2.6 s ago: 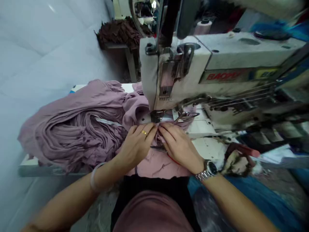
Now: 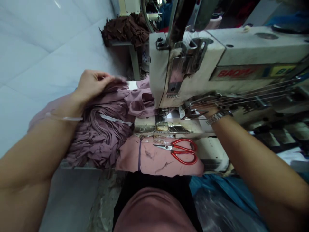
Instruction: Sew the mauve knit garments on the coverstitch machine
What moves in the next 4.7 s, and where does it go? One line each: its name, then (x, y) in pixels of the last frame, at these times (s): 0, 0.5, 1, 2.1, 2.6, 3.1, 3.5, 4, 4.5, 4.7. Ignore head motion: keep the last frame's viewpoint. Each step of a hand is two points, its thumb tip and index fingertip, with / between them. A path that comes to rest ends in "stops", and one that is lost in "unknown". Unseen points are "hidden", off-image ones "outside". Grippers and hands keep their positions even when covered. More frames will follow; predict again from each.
mauve knit garment: (142, 103) (143, 105) (143, 108) (142, 109) (141, 112) (146, 110) (144, 111) stops

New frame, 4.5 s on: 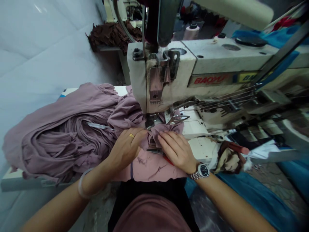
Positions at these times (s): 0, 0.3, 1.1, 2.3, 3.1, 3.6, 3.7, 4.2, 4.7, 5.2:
left hand: (137, 141)/(148, 133) (141, 143)/(149, 132) (142, 142)/(151, 133) (142, 141)/(152, 130) (144, 138)/(151, 127) (146, 142)/(151, 136) (146, 143)/(151, 136) (148, 144)/(150, 138) (142, 144)/(152, 138) (143, 139)/(146, 136)
right hand: (166, 147)/(158, 141) (163, 144)/(156, 137) (161, 143)/(155, 133) (161, 142)/(154, 131) (154, 139)/(152, 127) (156, 141)/(151, 135) (156, 141)/(152, 134) (155, 137)/(151, 133) (163, 140)/(155, 133) (168, 142)/(159, 136)

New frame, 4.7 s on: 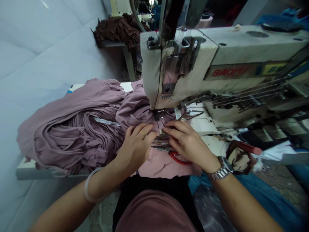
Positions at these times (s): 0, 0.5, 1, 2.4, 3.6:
left hand: (148, 140)/(158, 134) (149, 135)/(153, 132) (142, 129)/(150, 126) (153, 136)/(158, 130) (151, 132)/(157, 127)
right hand: (170, 136)/(162, 129) (175, 139)/(165, 133) (173, 138)/(165, 131) (163, 132)/(159, 129) (163, 127)/(159, 126)

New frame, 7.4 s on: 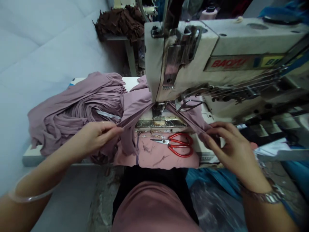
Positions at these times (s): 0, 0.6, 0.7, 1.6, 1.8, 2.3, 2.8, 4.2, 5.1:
mauve knit garment: (138, 108) (137, 110) (137, 106) (142, 104) (142, 104) (142, 108) (142, 111) stops
right hand: (205, 136)/(205, 134) (255, 112)/(235, 109) (208, 113)/(198, 113) (182, 130)/(177, 127) (177, 129)/(173, 123) (171, 131)/(164, 124) (170, 133)/(163, 123) (172, 140)/(166, 133) (166, 132)/(160, 121)

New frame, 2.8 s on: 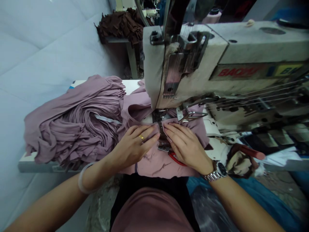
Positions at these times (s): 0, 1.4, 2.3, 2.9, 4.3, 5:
mauve knit garment: (141, 117) (142, 117) (141, 117) (141, 117) (143, 113) (141, 107)
left hand: (149, 144)/(159, 137) (151, 140)/(158, 127) (150, 140)/(158, 127) (150, 138)/(157, 127) (150, 134)/(158, 127) (150, 128)/(157, 124)
right hand: (171, 141)/(163, 131) (173, 148)/(167, 142) (166, 140)/(161, 128) (166, 139)/(160, 129) (164, 135)/(159, 126) (163, 129)/(158, 123)

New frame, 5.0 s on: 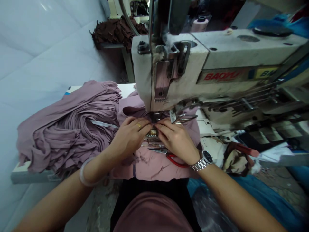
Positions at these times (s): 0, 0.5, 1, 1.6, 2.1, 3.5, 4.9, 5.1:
mauve knit garment: (137, 111) (137, 111) (135, 116) (134, 116) (130, 112) (134, 114) (135, 117) (136, 116)
left hand: (146, 131)/(153, 127) (146, 131)/(154, 127) (118, 136)/(118, 133) (101, 136)/(98, 135) (65, 111)/(68, 112) (150, 138)/(159, 128) (148, 140)/(154, 130) (148, 140)/(154, 128)
right hand: (159, 131)/(154, 126) (161, 132)/(154, 126) (194, 147)/(191, 139) (189, 152)/(194, 143) (236, 140)/(232, 138) (172, 146)/(162, 140) (164, 141)/(156, 133) (163, 140)/(156, 133)

